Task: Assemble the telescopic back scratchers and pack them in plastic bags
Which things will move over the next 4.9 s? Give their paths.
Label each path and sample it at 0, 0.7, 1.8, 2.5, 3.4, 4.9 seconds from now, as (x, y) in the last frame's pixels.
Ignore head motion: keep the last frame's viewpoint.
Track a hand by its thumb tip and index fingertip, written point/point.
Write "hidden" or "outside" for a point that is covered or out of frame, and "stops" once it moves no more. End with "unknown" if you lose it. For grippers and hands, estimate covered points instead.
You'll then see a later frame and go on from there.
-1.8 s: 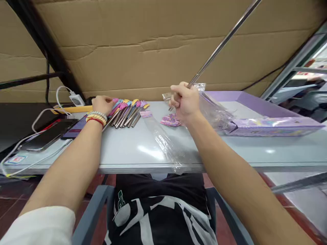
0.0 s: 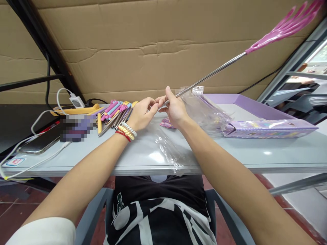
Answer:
pink telescopic back scratcher: (232, 61) (183, 102) (138, 85) hidden hidden hidden
long clear plastic bag: (166, 145) (166, 145) (166, 145) (166, 145) (166, 145) (132, 169)
small pink-purple label card: (146, 116) (146, 116) (146, 116) (146, 116) (148, 115) (154, 119)
left hand: (159, 105)/(156, 109) (152, 108)/(137, 116) (133, 93)/(135, 95) (126, 110)/(124, 111) (147, 116)/(146, 113) (158, 110)/(158, 106)
right hand: (166, 83)/(161, 105) (226, 78)/(224, 82) (167, 87)/(173, 79) (152, 102)/(155, 93) (150, 118)/(153, 120) (159, 113)/(154, 110)

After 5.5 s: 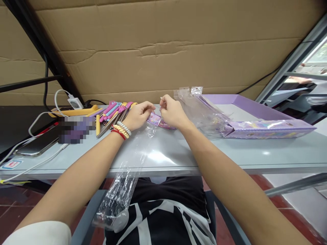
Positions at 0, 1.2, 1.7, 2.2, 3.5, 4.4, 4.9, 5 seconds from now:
long clear plastic bag: (128, 170) (131, 159) (132, 161) (134, 162) (131, 162) (147, 163) (165, 141) (165, 133)
small pink-purple label card: (154, 118) (153, 115) (153, 113) (158, 104) hidden hidden hidden hidden
left hand: (151, 111)/(154, 111) (152, 118)/(153, 108) (152, 119)/(154, 109) (148, 122)/(154, 115) (153, 119)/(155, 108) (154, 115)/(155, 106) (144, 107)/(144, 100) (137, 106)/(136, 98)
right hand: (164, 112)/(159, 107) (157, 118)/(159, 118) (161, 114)/(159, 119) (162, 104)/(162, 107) (155, 119)/(155, 107) (159, 116)/(156, 112) (151, 112)/(155, 103) (148, 116)/(152, 105)

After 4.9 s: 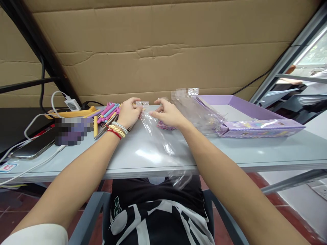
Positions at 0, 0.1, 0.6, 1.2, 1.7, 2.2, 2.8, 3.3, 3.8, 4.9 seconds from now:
long clear plastic bag: (162, 142) (162, 133) (151, 97) (188, 113) hidden hidden hidden hidden hidden hidden
left hand: (142, 109)/(142, 101) (135, 107)/(134, 99) (111, 87)/(106, 83) (150, 119)/(149, 121) (150, 122)/(149, 123) (144, 119)/(144, 118) (143, 106)/(142, 105) (150, 109)/(149, 108) (150, 109)/(148, 107) (153, 120)/(146, 126)
right hand: (149, 113)/(153, 104) (145, 117)/(150, 107) (158, 110)/(153, 98) (188, 112)/(190, 107) (185, 103)/(189, 102) (150, 119)/(149, 121) (145, 120)/(145, 117) (139, 131)/(147, 125) (137, 128)/(149, 123) (137, 127)/(146, 124)

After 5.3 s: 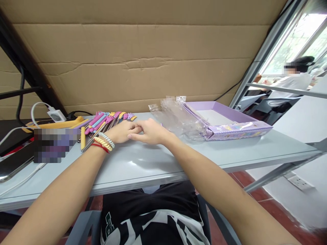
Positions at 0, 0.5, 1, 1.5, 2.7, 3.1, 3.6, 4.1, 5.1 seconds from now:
purple telescopic back scratcher: hidden hidden hidden hidden hidden (126, 118) (142, 111) (148, 116) (151, 122)
left hand: (142, 129)/(134, 136) (145, 131)/(139, 137) (123, 118)/(121, 119) (145, 139)/(147, 141) (122, 127)/(120, 128) (123, 123)/(121, 127) (134, 117)/(135, 118) (141, 117)/(138, 121) (146, 125)/(147, 125)
right hand: (128, 137)/(135, 133) (136, 139)/(137, 133) (152, 131)/(154, 130) (148, 141)/(149, 141) (149, 152)/(149, 144) (149, 153)/(148, 145) (148, 137)/(151, 135) (157, 105)/(161, 109) (152, 115)/(160, 122)

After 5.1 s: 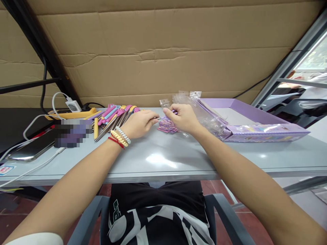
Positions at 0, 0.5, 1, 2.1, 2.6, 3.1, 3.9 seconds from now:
purple telescopic back scratcher: (162, 117) (164, 115) (172, 98) (180, 95) (174, 98) (164, 105) (159, 119)
left hand: (156, 120)/(158, 120) (161, 117)/(157, 119) (135, 103)/(130, 110) (84, 94)/(80, 101) (91, 92)/(89, 101) (136, 97)/(132, 109) (158, 109)/(149, 121)
right hand: (164, 109)/(172, 118) (161, 108)/(173, 118) (204, 83)/(210, 94) (269, 77)/(279, 92) (254, 86)/(261, 86) unknown

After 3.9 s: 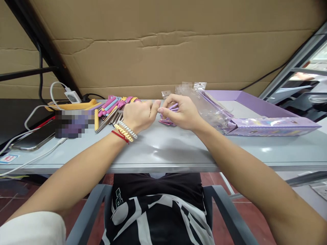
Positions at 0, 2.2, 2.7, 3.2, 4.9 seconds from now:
purple telescopic back scratcher: (161, 110) (194, 108) (193, 110) (192, 110) (198, 106)
right hand: (156, 112)/(166, 111) (160, 107)/(160, 116) (159, 109)/(160, 118) (157, 111)/(162, 121) (164, 103)/(165, 113)

